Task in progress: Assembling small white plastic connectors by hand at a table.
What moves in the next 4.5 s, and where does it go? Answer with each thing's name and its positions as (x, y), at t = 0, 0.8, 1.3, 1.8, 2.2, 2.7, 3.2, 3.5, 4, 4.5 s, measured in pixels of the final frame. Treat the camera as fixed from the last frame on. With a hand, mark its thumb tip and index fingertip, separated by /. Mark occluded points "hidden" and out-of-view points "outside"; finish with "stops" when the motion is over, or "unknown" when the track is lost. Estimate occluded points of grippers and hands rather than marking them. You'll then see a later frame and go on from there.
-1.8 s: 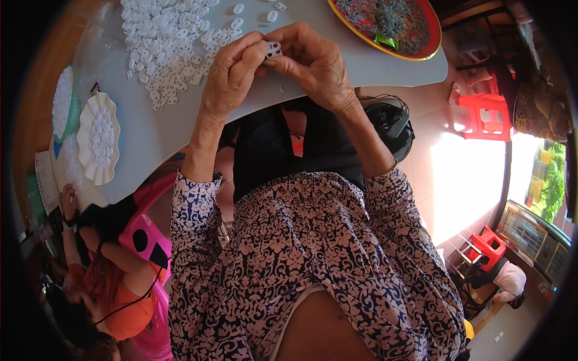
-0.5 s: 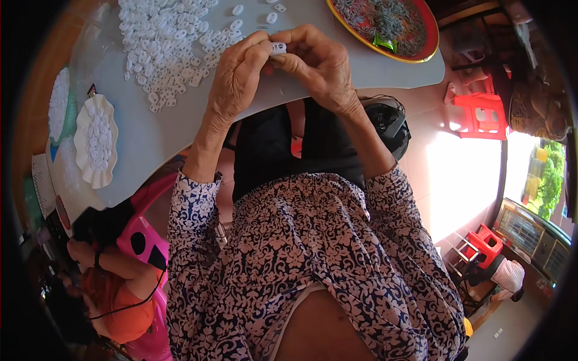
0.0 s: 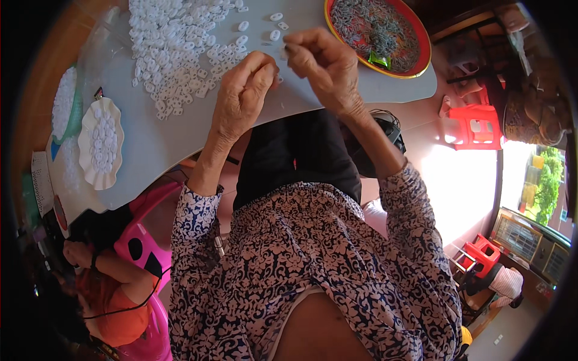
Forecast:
flat white connector plate: hidden hidden hidden hidden hidden hidden hidden hidden (250, 63) (261, 70)
left hand: (273, 66)/(273, 72) (230, 67)/(249, 82) (229, 67)/(250, 80) (235, 66)/(250, 83) (239, 65)/(252, 82) (241, 66)/(253, 82) (240, 65)/(252, 80) (249, 64)/(254, 74) (240, 62)/(244, 63) (253, 71)/(256, 73)
right hand: (293, 48)/(287, 42) (270, 48)/(267, 49) (271, 59)/(272, 56) (291, 11)/(292, 9) (286, 24)/(286, 20) (283, 29)/(283, 26) (288, 30)/(287, 23) (281, 36)/(285, 32) (259, 68)/(251, 62) (269, 59)/(258, 44)

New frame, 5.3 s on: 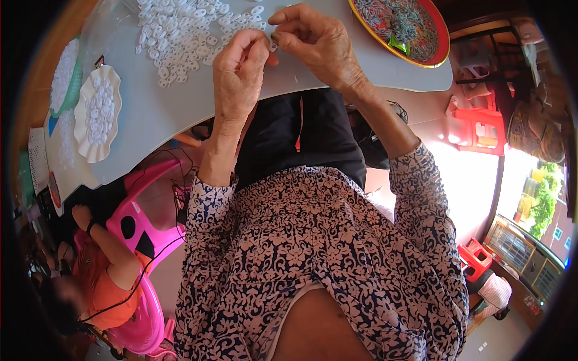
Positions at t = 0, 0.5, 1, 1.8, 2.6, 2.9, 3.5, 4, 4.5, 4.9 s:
flat white connector plate: (273, 46) (276, 47) (277, 49) (279, 46) (276, 46) (278, 47) (281, 47) (280, 48) (308, 29) (302, 35)
left hand: (265, 43)/(268, 44) (269, 41)/(274, 44) (271, 43)/(276, 48) (271, 41)/(277, 45) (270, 42)/(277, 48) (272, 45)/(280, 50) (270, 45)/(277, 47) (275, 48)/(278, 50) (277, 12)/(274, 7) (289, 15)/(285, 14)
right hand: (278, 37)/(275, 24) (281, 39)/(274, 35) (282, 39)/(276, 28) (286, 42)/(286, 33) (286, 31)/(281, 31) (277, 37)/(279, 39) (282, 39)/(279, 41) (285, 44)/(285, 47) (312, 30)/(307, 28) (311, 30)/(305, 25)

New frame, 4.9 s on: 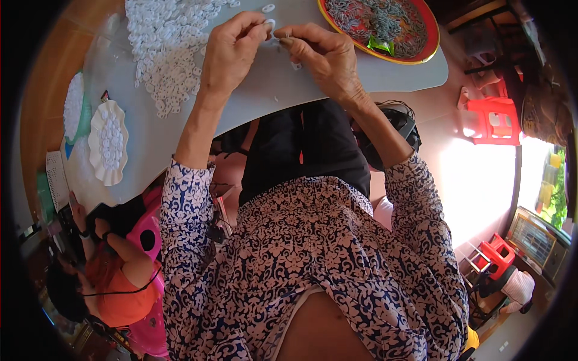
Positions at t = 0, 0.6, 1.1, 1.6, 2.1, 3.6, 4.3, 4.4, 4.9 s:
flat white connector plate: (275, 51) (267, 64) (267, 66) (268, 67) (265, 67) (268, 63) (265, 61) stops
oval white connector shell: (270, 27) (262, 52) (264, 56) (263, 60) (261, 58) (263, 57) (260, 53) stops
left hand: (263, 32)/(260, 31) (255, 48)/(262, 46) (260, 53)/(265, 59) (256, 56)/(264, 58) (254, 55)/(264, 62) (255, 52)/(265, 53) (253, 51)/(260, 61) stops
right hand: (283, 46)/(278, 41) (273, 65)/(267, 43) (272, 66)/(264, 47) (263, 77)/(260, 53) (269, 67)/(259, 50) (263, 76)/(259, 49) (271, 58)/(265, 41) (271, 58)/(265, 41) (267, 63)/(261, 46)

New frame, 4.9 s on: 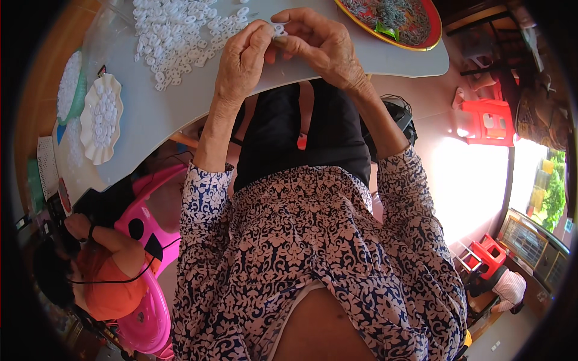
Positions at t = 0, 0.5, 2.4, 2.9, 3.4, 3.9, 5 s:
flat white connector plate: (281, 35) (281, 43) (292, 46) (288, 37) stops
oval white connector shell: (277, 29) (279, 36) (292, 43) (288, 34) stops
left hand: (268, 26)/(273, 37) (271, 32)/(274, 38) (284, 37)/(285, 51) (277, 28)/(281, 45) (283, 30)/(283, 47) (282, 28)/(286, 46) (278, 33)/(281, 45)
right hand: (283, 40)/(278, 23) (278, 49)/(275, 34) (285, 53)/(292, 47) (286, 44)/(288, 37) (285, 45)/(292, 36) (297, 30)/(290, 29) (297, 37)/(286, 32)

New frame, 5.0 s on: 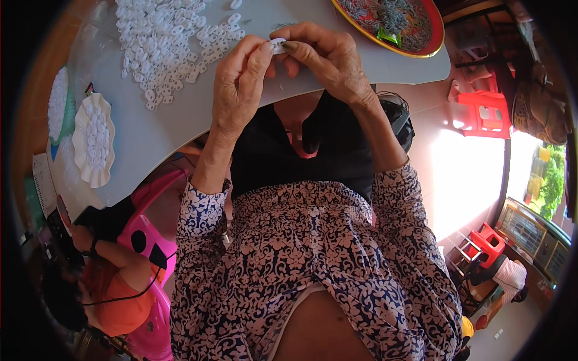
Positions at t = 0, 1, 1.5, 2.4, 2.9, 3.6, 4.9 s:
left hand: (268, 43)/(272, 54) (219, 53)/(235, 61) (220, 50)/(240, 58) (230, 50)/(247, 62) (234, 48)/(251, 61) (297, 53)/(295, 40) (284, 46)/(287, 54)
right hand: (288, 46)/(276, 40) outside (301, 27)/(299, 23) (276, 19)/(279, 16) (263, 17)/(263, 15) (319, 47)/(316, 37) (303, 44)/(297, 33)

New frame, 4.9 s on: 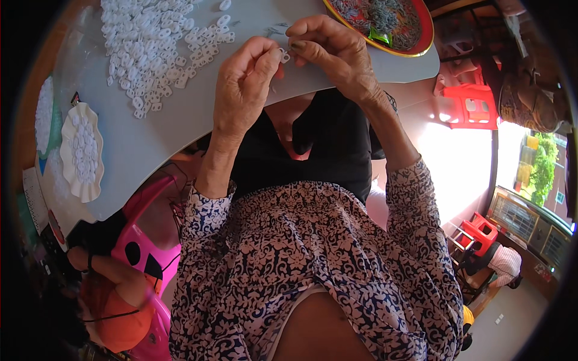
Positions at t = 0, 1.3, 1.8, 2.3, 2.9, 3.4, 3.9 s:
flat white connector plate: (284, 56) (289, 56) (284, 55) (283, 47) hidden hidden (307, 36)
oval white connector shell: outside outside outside outside outside (290, 36) (286, 22)
left hand: (277, 48)/(280, 56) (282, 51)/(287, 53) (284, 54)/(287, 52) (274, 41)/(272, 41) outside (282, 30)/(293, 35) (278, 18)/(287, 28)
right hand: (297, 45)/(290, 35) (291, 43)/(292, 44) (290, 43)/(288, 44) (288, 45)/(287, 44) (282, 41)/(281, 40) (304, 30)/(293, 27) (300, 36)/(296, 16)

